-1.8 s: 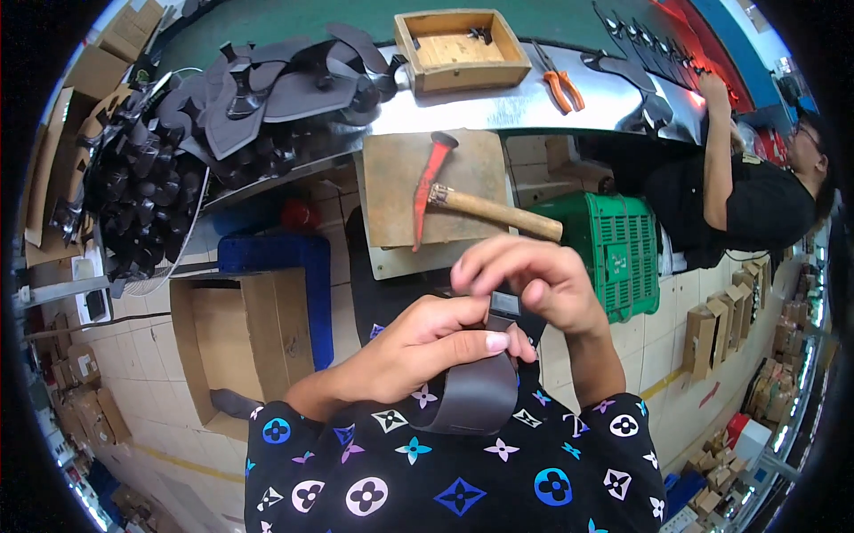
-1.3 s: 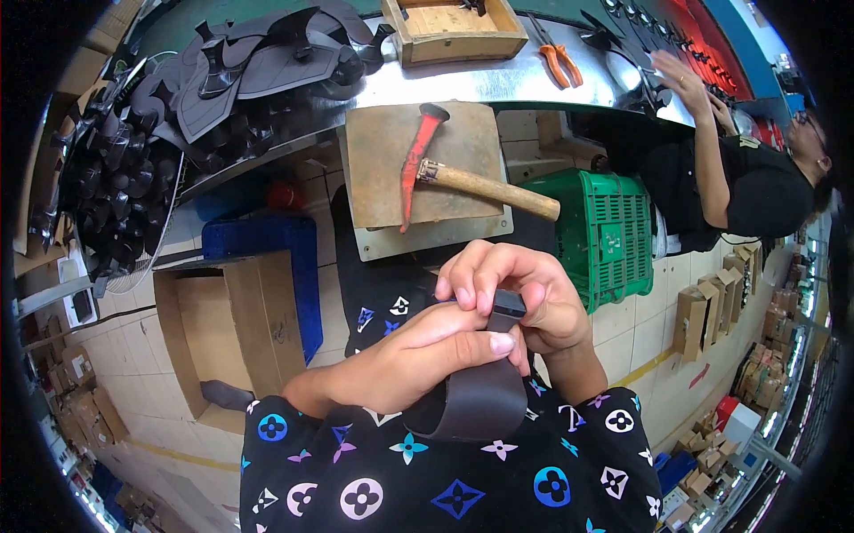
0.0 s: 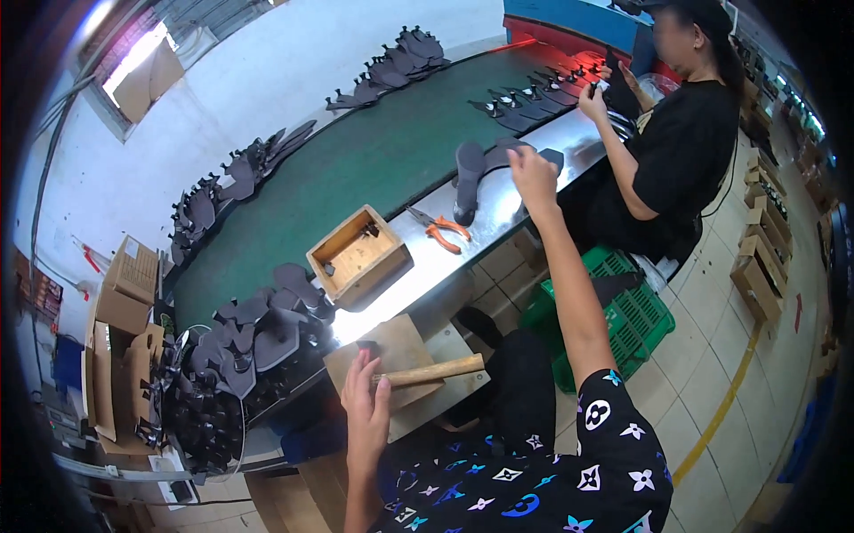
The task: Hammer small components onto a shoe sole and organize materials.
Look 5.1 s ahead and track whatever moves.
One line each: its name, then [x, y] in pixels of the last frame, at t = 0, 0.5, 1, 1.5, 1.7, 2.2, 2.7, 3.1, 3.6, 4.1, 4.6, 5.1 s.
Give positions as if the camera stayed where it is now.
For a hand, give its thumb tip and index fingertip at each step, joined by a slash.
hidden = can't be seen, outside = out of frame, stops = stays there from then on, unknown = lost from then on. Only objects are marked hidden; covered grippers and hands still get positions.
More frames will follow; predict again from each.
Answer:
red-headed hammer with wooden handle: [416, 374] [416, 374] [416, 374] [421, 368] [508, 350] [553, 368] [524, 305] [466, 339] [380, 301] [364, 336] [403, 352] [451, 336]
black heeled shoe sole: [514, 152] [528, 148] [472, 124] [297, 449] [361, 420] [375, 426] [375, 426] [375, 426] [377, 408] [387, 412] [390, 405] [395, 403]
small black heel tip: hidden hidden hidden hidden hidden hidden [391, 328] [397, 374] [367, 338] [370, 341] [373, 344] [379, 341]
left hand: [386, 381]/[378, 361] [385, 373]/[374, 352] [407, 357]/[376, 318] [330, 377]/[302, 345] [364, 354]/[336, 334] [363, 230]/[363, 230] [371, 337]/[383, 321] [381, 382]/[397, 371] [377, 347]/[369, 335] [376, 353]/[365, 338] [377, 360]/[362, 332] [385, 366]/[369, 338]
right hand: [514, 154]/[525, 154] [541, 136]/[546, 134] [477, 106]/[482, 99] [444, 386]/[452, 348] [509, 373]/[519, 368] [536, 386]/[531, 396] [464, 354]/[461, 334] [396, 387]/[390, 364] [373, 340]/[375, 330] [377, 353]/[369, 341] [404, 395]/[392, 365] [417, 389]/[404, 367]

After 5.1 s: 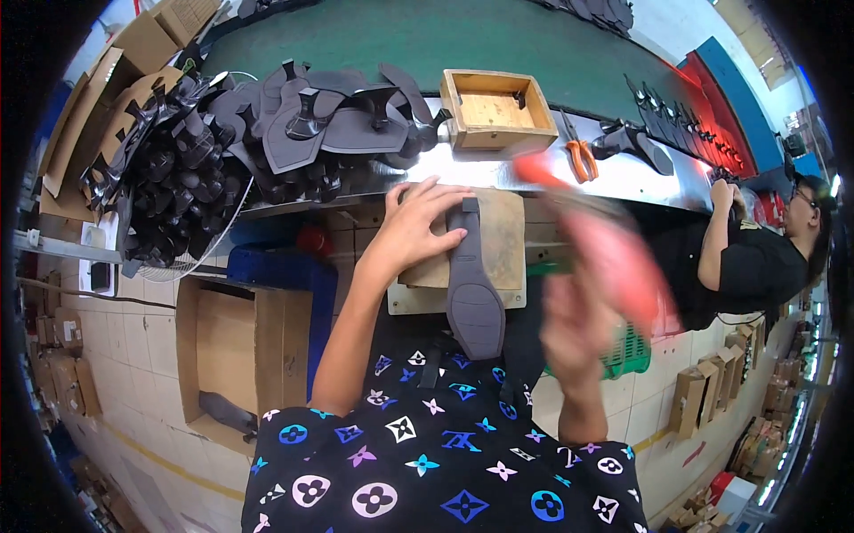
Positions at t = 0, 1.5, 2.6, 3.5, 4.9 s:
red-headed hammer with wooden handle: [596, 253] [472, 259] [472, 259] [580, 344] [565, 185]
black heeled shoe sole: [471, 282] [505, 396] [279, 95] [289, 90] [289, 90]
black heeled shoe sole: [651, 151] [651, 151] [651, 119] [474, 277] [484, 272]
left hand: [460, 234]/[458, 195] [519, 337]/[530, 358] [254, 114]/[221, 95] [488, 157]/[485, 131] [491, 217]/[464, 176]
right hand: [543, 284]/[550, 253] [516, 331]/[493, 317] [629, 122]/[648, 115] [557, 346]/[566, 342] [526, 220]/[526, 206]

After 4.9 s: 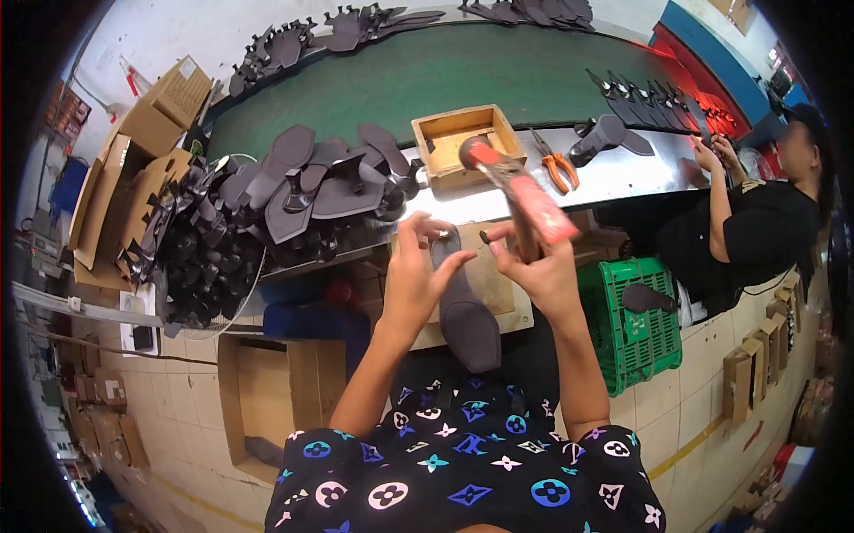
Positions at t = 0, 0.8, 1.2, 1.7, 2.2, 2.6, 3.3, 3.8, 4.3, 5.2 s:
red-headed hammer with wooden handle: [523, 207] [426, 239] [476, 253] [539, 252] [490, 246] [465, 287] [465, 287] [465, 287] [486, 299] [618, 318]
black heeled shoe sole: [463, 304] [458, 318] [458, 314] [456, 308] [447, 385] [464, 413] [339, 107] hidden hidden hidden
black heeled shoe sole: hidden hidden hidden hidden hidden hidden [607, 131] [596, 124] [432, 297] [474, 279]
small black heel tip: [484, 237] [458, 240] [447, 241] [442, 241] [472, 312] [501, 365] [251, 166] hidden hidden hidden
left hand: [466, 252]/[431, 220] [445, 254]/[440, 238] [446, 254]/[446, 238] [450, 268]/[415, 206] [463, 332]/[469, 327] [492, 388]/[502, 401] [281, 157]/[277, 155] [345, 179]/[309, 126] [418, 244]/[378, 200] [516, 162]/[524, 154]
right hand: [493, 249]/[493, 235] [455, 250]/[450, 232] [492, 290]/[494, 263] [506, 293]/[506, 262] [509, 280]/[505, 244] [535, 359]/[478, 360] [615, 199]/[623, 191] [599, 127]/[594, 126] [504, 318]/[529, 297] [594, 320]/[583, 321]

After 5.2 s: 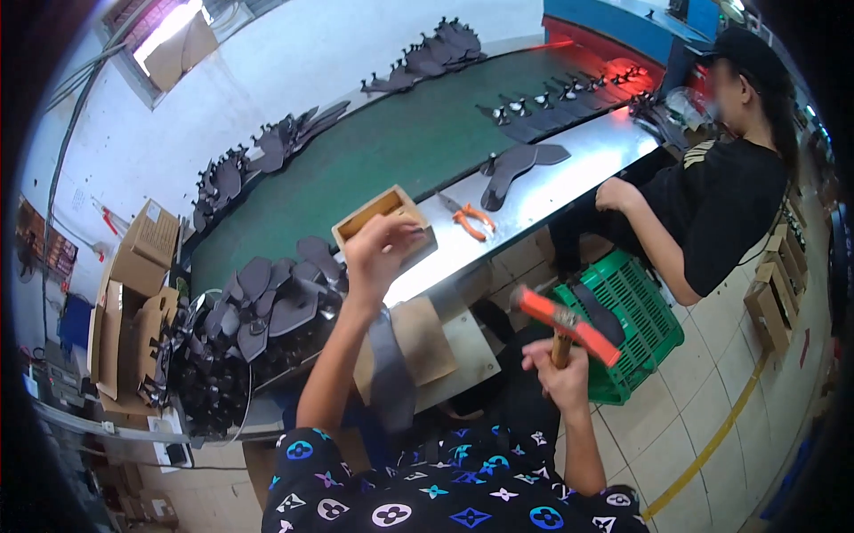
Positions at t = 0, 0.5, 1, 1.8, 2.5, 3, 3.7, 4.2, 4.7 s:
red-headed hammer with wooden handle: [563, 336] [513, 321] [416, 273] [382, 325] [404, 332] [450, 331] [412, 363] stops
black heeled shoe sole: [388, 366] [388, 366] [388, 369] [419, 390] [416, 388] [419, 385] [407, 481] [402, 487] [415, 481]
small black heel tip: hidden [426, 364] [388, 314] [391, 321] [392, 327] [395, 327] [422, 426] [424, 438] [435, 433]
left hand: [409, 236]/[411, 227] [411, 377]/[421, 384] [379, 312]/[360, 291] [394, 339]/[388, 322] [392, 338]/[393, 325] [405, 345]/[368, 301] [421, 451]/[439, 458] [430, 458]/[447, 475] [442, 453]/[459, 473]
right hand: [534, 349]/[527, 351] [435, 374]/[429, 347] [394, 319]/[398, 313] [402, 335]/[393, 323] [421, 363]/[415, 338] [412, 375]/[386, 349] [415, 402]/[403, 392] [429, 426]/[408, 444] [447, 424]/[424, 441]

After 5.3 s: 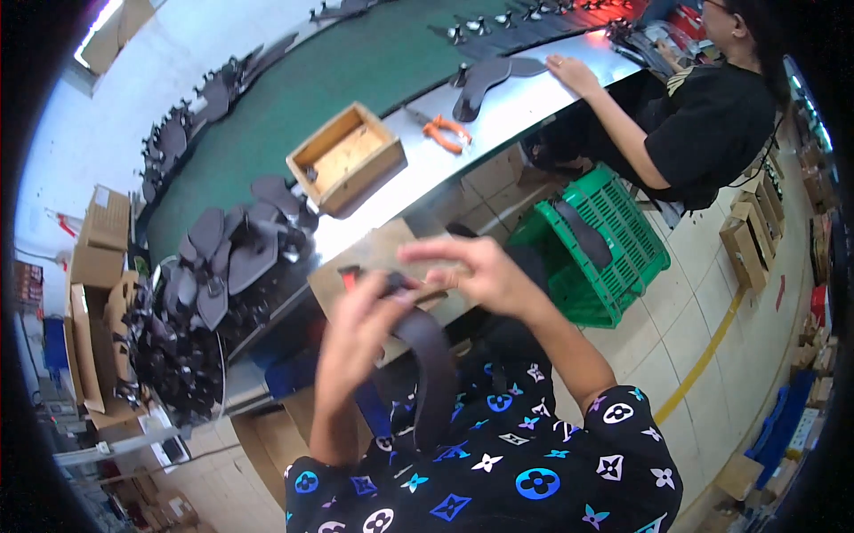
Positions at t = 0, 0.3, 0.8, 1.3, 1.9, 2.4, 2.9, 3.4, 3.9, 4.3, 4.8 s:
red-headed hammer with wooden handle: [416, 286] [416, 286] [416, 286] [416, 286] [416, 286] [416, 286] [493, 269] [588, 284] [574, 283] [578, 287] [504, 333]
black heeled shoe sole: [431, 362] [181, 161] [175, 254] hidden hidden hidden hidden hidden hidden hidden hidden
black heeled shoe sole: [518, 67] [518, 67] [503, 67] [341, 54] [475, 129] [322, 346] [378, 311] [380, 319] [380, 319] [380, 319] [387, 313]
black heeled shoe sole: [475, 88] [475, 88] [475, 88] [357, 115] [219, 230] [214, 237] stops
small black heel tip: [396, 281] [159, 242] hidden hidden hidden hidden hidden hidden hidden hidden hidden
small black heel tip: hidden hidden hidden hidden hidden [291, 183] [291, 183] [314, 208] [346, 241] [379, 274] [424, 345]
left hand: [386, 293]/[398, 289] [173, 226]/[165, 231] [159, 282]/[145, 289] [382, 143]/[356, 122] [217, 243]/[202, 242] [360, 345]/[331, 305] [357, 285]/[327, 264] [310, 167]/[310, 163] [314, 162]/[311, 159] [364, 316]/[364, 319] [359, 302]/[332, 287]
right hand: [437, 260]/[420, 248] [495, 75]/[495, 72] [439, 68]/[453, 62] [356, 37]/[369, 34] [534, 182]/[511, 126] [376, 380]/[344, 336] [498, 296]/[518, 293] [561, 294]/[552, 304] [545, 295]/[538, 295] [508, 337]/[484, 307] [419, 375]/[416, 357]

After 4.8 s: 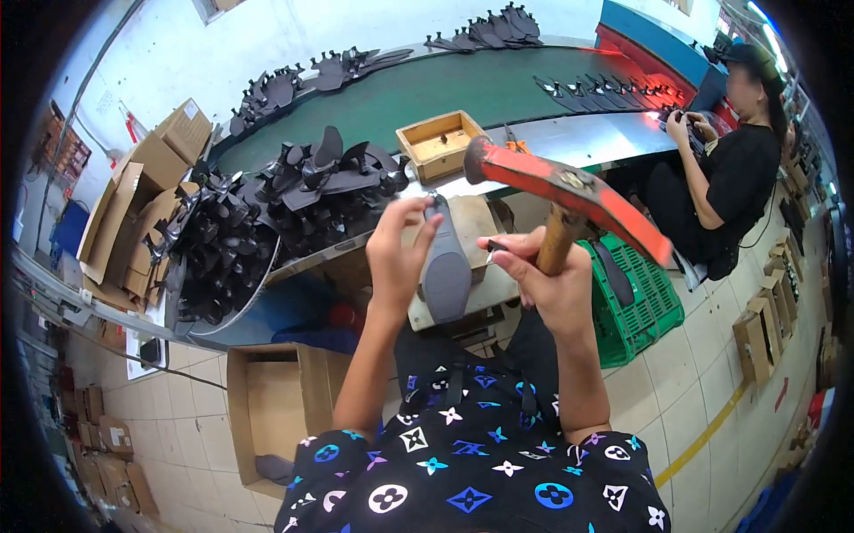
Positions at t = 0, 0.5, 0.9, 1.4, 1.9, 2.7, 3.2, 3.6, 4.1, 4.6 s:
red-headed hammer with wooden handle: [566, 213] [446, 166] [431, 204] [464, 174] [544, 162] [455, 214] [451, 247] stops
black heeled shoe sole: [444, 264] [445, 277] [454, 291] [453, 290] [456, 289] [474, 332] [495, 369] [401, 188] [207, 220] hidden
small black heel tip: [495, 247] [436, 204] [436, 211] [436, 218] [437, 218] [444, 244] [473, 261] [309, 168] hidden hidden
left hand: [438, 225]/[423, 204] [431, 215]/[428, 206] [433, 224]/[426, 213] [433, 225]/[432, 212] [440, 237]/[407, 191] [445, 254]/[447, 255] [477, 279]/[497, 303] [334, 158]/[336, 160] [212, 216]/[206, 214] [296, 185]/[287, 165]
right hand: [493, 254]/[493, 242] [446, 202]/[446, 197] [440, 213]/[440, 202] [469, 211]/[467, 196] [495, 216]/[498, 178] [486, 242]/[477, 212] [485, 234]/[455, 265] [506, 176]/[490, 179] [441, 144]/[441, 137] [454, 138]/[447, 127]

